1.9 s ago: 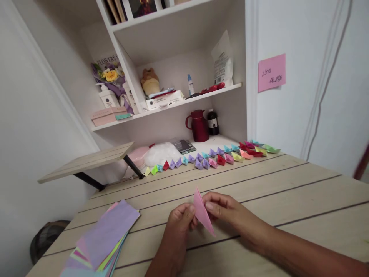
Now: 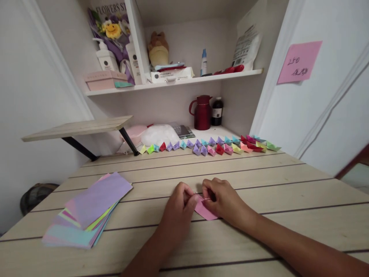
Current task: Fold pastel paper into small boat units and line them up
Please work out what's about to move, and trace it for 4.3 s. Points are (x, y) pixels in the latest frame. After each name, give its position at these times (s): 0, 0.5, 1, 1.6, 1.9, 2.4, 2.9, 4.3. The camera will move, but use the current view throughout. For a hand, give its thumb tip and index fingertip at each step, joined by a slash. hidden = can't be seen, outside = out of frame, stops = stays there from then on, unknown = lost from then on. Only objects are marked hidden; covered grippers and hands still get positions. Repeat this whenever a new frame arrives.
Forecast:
pink folded origami paper: (205, 209) (202, 207) (211, 211) (213, 207) (210, 205) (212, 207) (212, 205) (211, 218)
left hand: (195, 198)/(193, 198) (196, 213)/(195, 203) (195, 211)/(199, 209) (209, 224)/(204, 209) (202, 212)/(206, 205) (202, 208)/(208, 207) (210, 218)/(204, 206) (216, 237)/(203, 212)
right hand: (208, 199)/(208, 200) (212, 203)/(209, 202) (217, 215)/(207, 206) (222, 208)/(220, 202) (222, 210)/(210, 202) (220, 207)/(209, 202) (214, 196)/(219, 199) (205, 207)/(201, 196)

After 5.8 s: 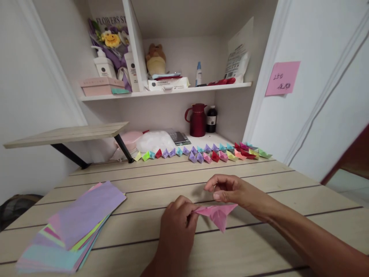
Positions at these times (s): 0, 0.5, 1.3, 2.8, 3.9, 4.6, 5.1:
pink folded origami paper: (217, 214) (203, 211) (201, 209) (199, 208) (197, 221) (197, 222) (196, 224)
left hand: (193, 213)/(202, 213) (189, 209)/(195, 215) (201, 211)/(200, 223) (193, 211)/(202, 211) (195, 233)/(197, 225) (188, 220)/(189, 224) (185, 220)/(187, 222)
right hand: (214, 199)/(209, 192) (216, 219)/(204, 202) (207, 207)/(201, 200) (202, 210)/(206, 211) (209, 232)/(200, 222) (196, 210)/(197, 216) (192, 212)/(197, 212)

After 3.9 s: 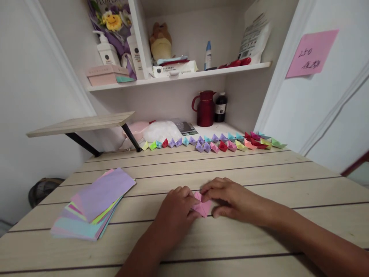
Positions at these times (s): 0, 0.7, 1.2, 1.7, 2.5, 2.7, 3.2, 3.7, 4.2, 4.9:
pink folded origami paper: (202, 205) (202, 206) (200, 207) (198, 205) (200, 203) (201, 203) (198, 199) (201, 201) (201, 203) (200, 186)
left hand: (200, 215)/(202, 208) (193, 204)/(194, 208) (190, 204)/(192, 205) (187, 203)/(196, 186) (190, 212)/(197, 201) (187, 215)/(197, 200) (185, 211)/(195, 197) (178, 191)/(184, 192) (195, 198)/(197, 201) (193, 190)/(187, 179)
right hand: (213, 215)/(205, 206) (201, 196)/(202, 201) (198, 197)/(202, 198) (199, 193)/(200, 194) (204, 190)/(202, 193) (207, 188)/(203, 190) (206, 194)/(201, 193) (206, 199)/(202, 193) (205, 195)/(200, 190) (203, 183)/(209, 188)

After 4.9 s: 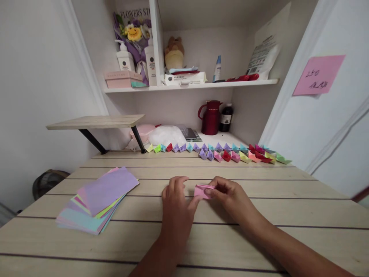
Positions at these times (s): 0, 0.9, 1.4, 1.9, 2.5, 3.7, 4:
pink folded origami paper: (203, 192) (201, 194) (204, 203) (205, 206) (206, 206) (199, 208) (199, 208)
left hand: (195, 196)/(190, 183) (198, 196)/(202, 196) (194, 202)/(196, 209) (199, 215)/(206, 215) (200, 208)/(198, 215) (189, 200)/(191, 199) (193, 206)/(196, 208)
right hand: (206, 190)/(212, 195) (205, 197)/(209, 196) (209, 201)/(206, 204) (215, 211)/(208, 210) (210, 203)/(215, 211) (205, 205)/(199, 207) (206, 205)/(199, 206)

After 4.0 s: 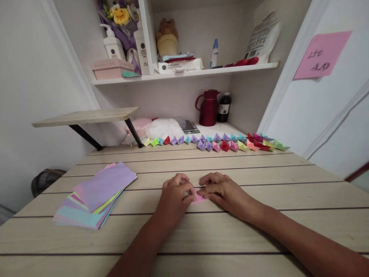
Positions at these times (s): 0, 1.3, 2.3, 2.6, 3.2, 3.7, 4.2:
pink folded origami paper: (198, 198) (198, 195) (195, 189) (198, 182) stops
left hand: (192, 197)/(195, 198) (195, 199)/(197, 195) (194, 188)/(194, 192) (196, 183)/(189, 174) (203, 187)/(200, 191) (197, 182)/(197, 188) (196, 181)/(196, 192)
right hand: (205, 195)/(198, 196) (199, 204)/(195, 194) (199, 191)/(194, 192) (200, 180)/(200, 188) (205, 174)/(210, 186) (202, 178)/(209, 189) (199, 188)/(199, 200)

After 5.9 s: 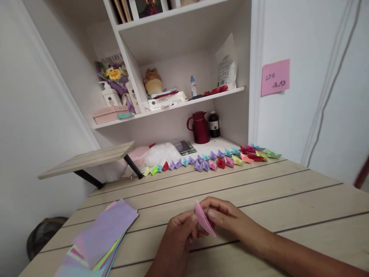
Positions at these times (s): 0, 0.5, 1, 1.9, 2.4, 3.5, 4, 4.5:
pink folded origami paper: (204, 219) (205, 217) (210, 227) (201, 220) (202, 224) (202, 216) (204, 219) (204, 222)
left hand: (198, 215)/(197, 238) (199, 216)/(203, 231) (202, 219)/(212, 225) (194, 212)/(198, 218) (196, 215)/(204, 225) (198, 219)/(202, 223) (203, 221)/(205, 230) (201, 223)/(206, 224)
right hand: (208, 215)/(201, 219) (204, 221)/(201, 216) (210, 224)/(207, 226) (208, 201)/(202, 218) (201, 221)/(210, 231) (206, 212)/(207, 209) (206, 217)/(204, 218) (207, 220)/(207, 226)

